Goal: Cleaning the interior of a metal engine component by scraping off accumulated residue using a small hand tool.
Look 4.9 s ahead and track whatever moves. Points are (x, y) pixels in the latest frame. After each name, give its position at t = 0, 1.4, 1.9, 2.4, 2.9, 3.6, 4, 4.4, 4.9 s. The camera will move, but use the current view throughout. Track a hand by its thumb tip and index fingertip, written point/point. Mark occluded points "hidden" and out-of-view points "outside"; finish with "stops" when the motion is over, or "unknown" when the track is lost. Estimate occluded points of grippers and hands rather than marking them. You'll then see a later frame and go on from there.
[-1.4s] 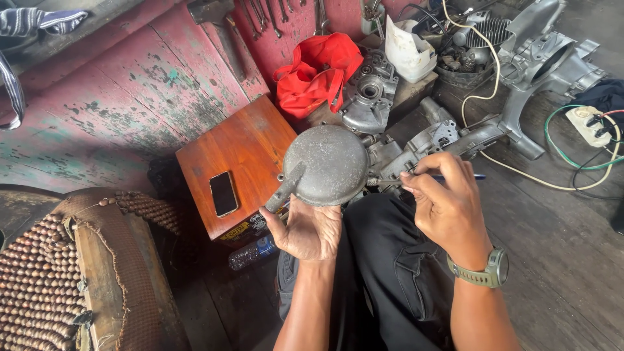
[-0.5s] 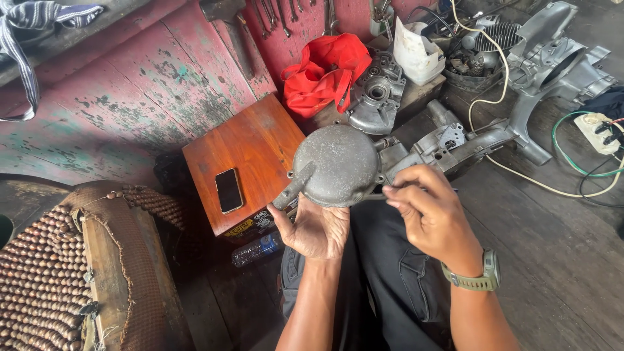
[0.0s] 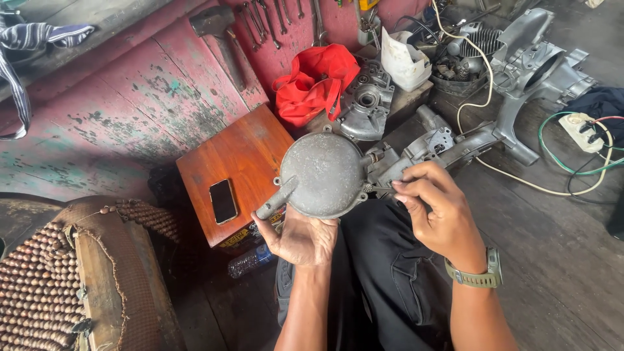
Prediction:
round gray metal engine cover: (321, 175) (321, 176) (321, 180) (321, 180) (321, 180) (325, 185) (324, 186) (329, 186) (342, 193)
small brush with blue handle: (402, 188) (410, 171) (410, 179) (402, 188) (406, 183) (415, 182) (407, 203) (411, 200) (404, 186)
left hand: (251, 214)/(288, 167) (253, 214)/(291, 169) (255, 214)/(291, 170) (256, 215)/(293, 171) (252, 216)/(291, 171) (250, 222)/(286, 171) (250, 227)/(277, 178) (254, 227)/(274, 179) (272, 223)/(288, 193)
right hand: (400, 190)/(398, 194) (406, 185)/(408, 185) (412, 190)/(413, 189) (398, 199)/(400, 202) (408, 189)/(408, 191) (415, 184)/(414, 182) (397, 201)/(399, 204) (404, 197)/(407, 202) (407, 188)/(405, 187)

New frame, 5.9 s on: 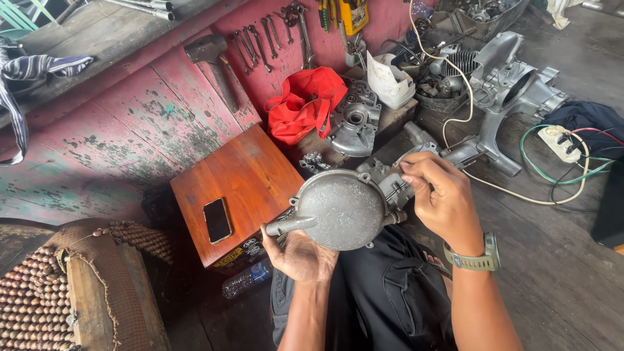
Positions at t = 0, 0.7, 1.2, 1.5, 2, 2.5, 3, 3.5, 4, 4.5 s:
round gray metal engine cover: (339, 211) (331, 205) (342, 206) (348, 207) (354, 209) (328, 169) (337, 215) (325, 214) (338, 170) (358, 170)
small brush with blue handle: (411, 182) (408, 151) (395, 155) (420, 144) (433, 134) (430, 131) (437, 164) (445, 177) (435, 113) (410, 125)
left hand: (265, 233)/(292, 189) (254, 240)/(290, 204) (270, 241)/(304, 205) (275, 237)/(319, 199) (280, 239)/(323, 204) (236, 160)/(311, 146) (238, 196)/(305, 187) (237, 194)/(304, 182) (260, 163)/(318, 149) (305, 174)/(346, 176)
right hand: (405, 172)/(404, 181) (416, 153)/(402, 148) (401, 154)/(383, 157) (422, 151)/(399, 156) (443, 136)/(415, 144) (444, 130)/(431, 121) (433, 171)/(428, 164) (441, 184)/(437, 168) (435, 123)/(430, 111) (414, 133)/(408, 122)

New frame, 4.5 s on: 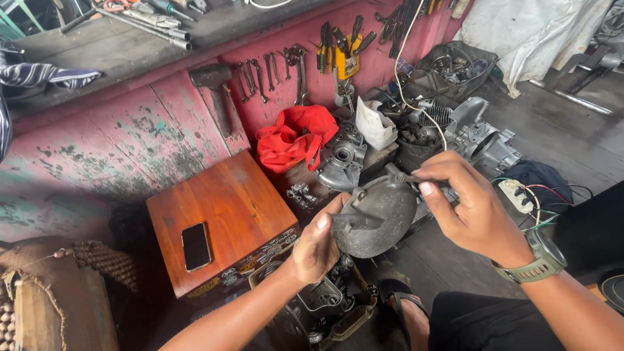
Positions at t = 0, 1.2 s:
left hand: (328, 217)/(360, 219) (352, 232)/(372, 217)
right hand: (425, 187)/(419, 176) (418, 182)/(424, 194)

